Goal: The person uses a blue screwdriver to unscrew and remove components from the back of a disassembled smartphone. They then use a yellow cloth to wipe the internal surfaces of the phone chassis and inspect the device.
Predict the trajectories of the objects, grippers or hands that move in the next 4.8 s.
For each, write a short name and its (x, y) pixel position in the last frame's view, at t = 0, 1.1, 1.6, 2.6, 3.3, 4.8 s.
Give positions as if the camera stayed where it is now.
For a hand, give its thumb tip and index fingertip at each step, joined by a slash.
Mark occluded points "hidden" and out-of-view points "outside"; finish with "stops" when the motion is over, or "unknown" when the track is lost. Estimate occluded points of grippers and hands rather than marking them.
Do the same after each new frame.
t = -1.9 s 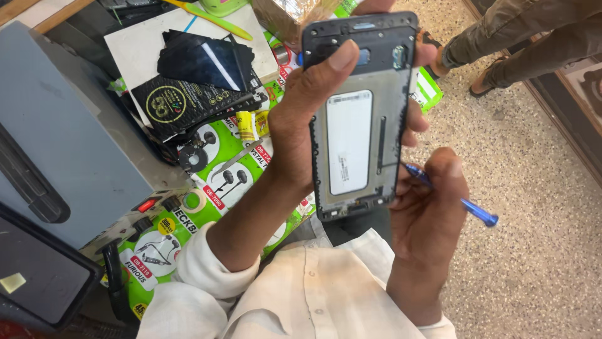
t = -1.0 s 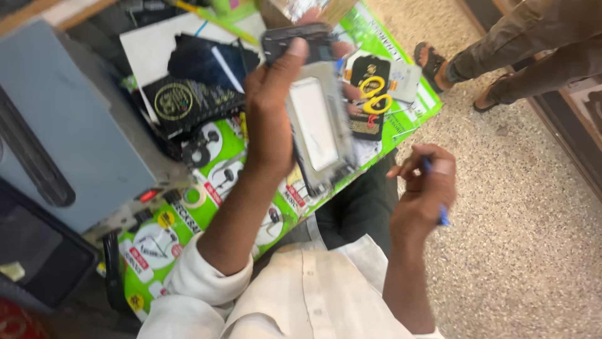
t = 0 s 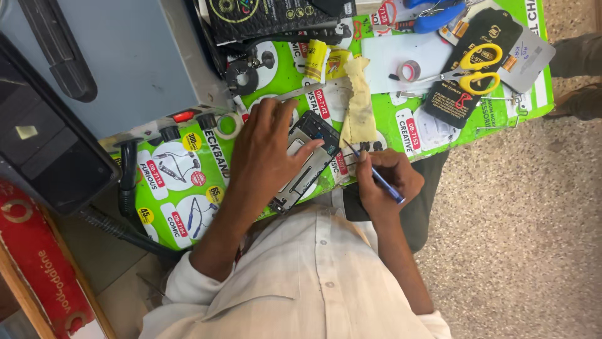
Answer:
disassembled smartphone: (301, 160) (290, 158) (286, 160) stops
blue screwdriver: (376, 175) (361, 184) (347, 165) (349, 167) (352, 168) (341, 149)
left hand: (321, 147)/(295, 110) (311, 175)/(283, 118) (311, 177)/(283, 118) (309, 175)/(283, 119) stops
right hand: (364, 151)/(372, 161) (349, 158)/(355, 167) (331, 141)/(338, 149) (336, 140)/(341, 152) (340, 141)/(346, 153) (326, 123)/(332, 139)

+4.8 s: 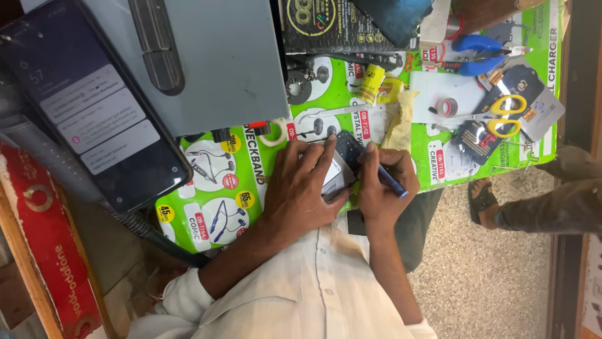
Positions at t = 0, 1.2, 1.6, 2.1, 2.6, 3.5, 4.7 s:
blue screwdriver: (382, 172) (391, 186) (398, 182) (400, 181) (400, 195) (409, 194) (383, 181)
left hand: (345, 193)/(331, 136) (347, 195)/(333, 140) (348, 193)/(333, 138) (348, 192)/(333, 138) (348, 193)/(333, 138) (347, 194)/(323, 130) (340, 179)/(310, 134)
right hand: (371, 145)/(373, 161) (382, 162)/(384, 174) (386, 161)/(389, 175) (390, 160)/(392, 175) (394, 174)/(397, 186) (398, 171)/(402, 186) (375, 159)/(377, 170)

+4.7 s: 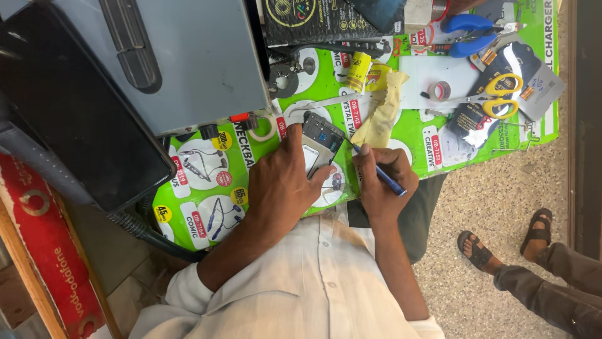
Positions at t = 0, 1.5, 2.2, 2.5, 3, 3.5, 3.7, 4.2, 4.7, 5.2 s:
blue screwdriver: (376, 169) (365, 172) (368, 172) (367, 172) (380, 177) (387, 150) (386, 151) (380, 150) stops
right hand: (367, 147)/(370, 159) (358, 150)/(363, 165) (360, 151)/(365, 165) (359, 149)/(369, 166) (370, 152)/(378, 167) (374, 148)/(432, 150) (370, 148)/(418, 151) (366, 149)/(408, 153) (359, 142)/(407, 152) (360, 138)/(406, 147)

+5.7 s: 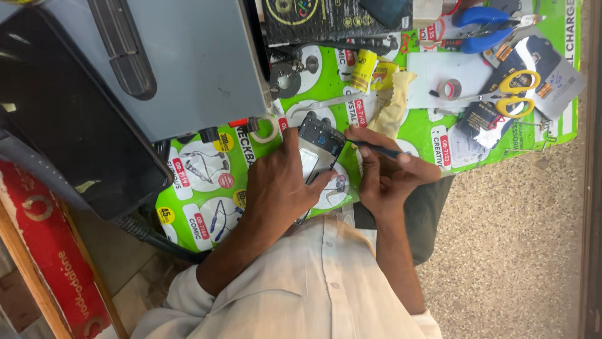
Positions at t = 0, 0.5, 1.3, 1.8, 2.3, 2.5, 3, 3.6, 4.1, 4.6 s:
disassembled smartphone: (307, 166) (306, 165) (305, 166) (306, 165) (306, 166) (308, 166) (306, 167) (308, 170) (347, 255) (352, 285)
blue screwdriver: (378, 149) (378, 146) (386, 154) (380, 153) (383, 148) (384, 145) (378, 159) (432, 171) (450, 256) (463, 287)
left hand: (332, 175)/(295, 134) (332, 176)/(295, 135) (332, 174)/(295, 135) (332, 174)/(295, 134) (332, 174)/(295, 132) (332, 173)/(297, 136) (332, 174)/(295, 135) (336, 174)/(300, 135) (355, 253)/(353, 212) (357, 290)/(359, 242)
right hand: (366, 148)/(398, 157) (371, 149)/(407, 151) (379, 144)/(417, 156) (371, 146)/(407, 158) (372, 140)/(407, 146) (374, 138)/(408, 147) (370, 147)/(405, 163) (433, 154)/(465, 144) (392, 229)/(388, 197) (393, 264)/(392, 225)

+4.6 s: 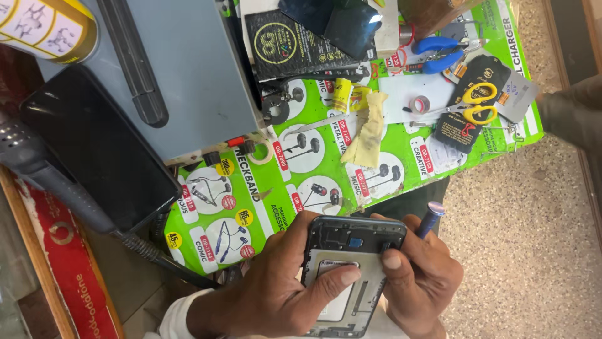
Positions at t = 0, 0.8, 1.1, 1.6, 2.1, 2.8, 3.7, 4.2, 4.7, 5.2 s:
disassembled smartphone: (348, 275) (316, 239) (328, 244) (337, 237) (337, 237) (347, 243) (346, 225) (347, 231) (347, 232) (344, 223)
blue screwdriver: (422, 231) (294, 170) stops
yellow cloth: (368, 134) (365, 133) (428, 166) (383, 192) (385, 199) (431, 200) (395, 195) (436, 180) (416, 199) (380, 189)
left hand: (351, 272)/(349, 231) (317, 221)/(312, 192) (332, 232)/(325, 204) (344, 230)/(336, 203) (341, 222)/(333, 192) (350, 229)/(348, 204) (362, 219)/(352, 189) (356, 217)/(353, 184) (359, 219)/(353, 187) (356, 210)/(350, 180)
right hand: (385, 254)/(382, 222) (373, 134)/(385, 120) (436, 158)/(444, 167) (380, 206)/(385, 196) (385, 206)/(389, 198) (433, 191)/(443, 185) (389, 193)/(422, 186) (422, 167)/(462, 165) (398, 192)/(449, 199) (378, 186)/(408, 189)

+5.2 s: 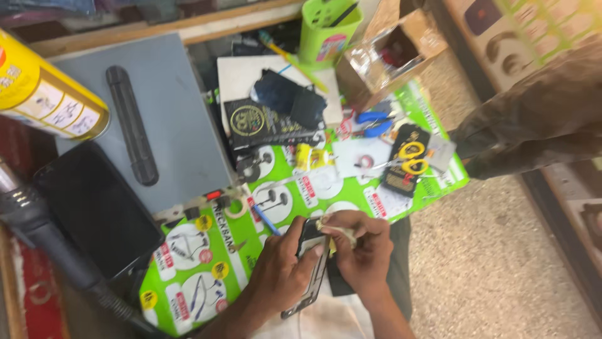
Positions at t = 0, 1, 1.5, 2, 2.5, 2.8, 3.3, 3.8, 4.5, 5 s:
disassembled smartphone: (309, 266) (315, 229) (358, 247) (368, 225) (390, 196) (429, 197) (433, 193) (436, 197) (436, 204) (482, 259)
yellow cloth: (337, 232) (388, 263) (389, 257) (387, 293) (463, 288) (484, 296) (494, 304) hidden hidden (421, 234)
left hand: (319, 253)/(311, 226) (310, 213)/(324, 200) (347, 204)/(372, 203) (357, 180)/(378, 162) (351, 153)/(395, 124) (385, 147)/(444, 126) (390, 143)/(441, 125) (392, 149)/(445, 128) (413, 165)/(466, 148) (493, 244)/(539, 250)
right hand: (335, 229)/(357, 228) (370, 245)/(388, 237) (361, 241)/(376, 240) (368, 276)/(371, 276) (427, 269)/(454, 277) (450, 270)/(483, 282) (459, 281)/(496, 297) (405, 238)/(410, 232) (454, 284)/(443, 255) (451, 298)/(445, 276)

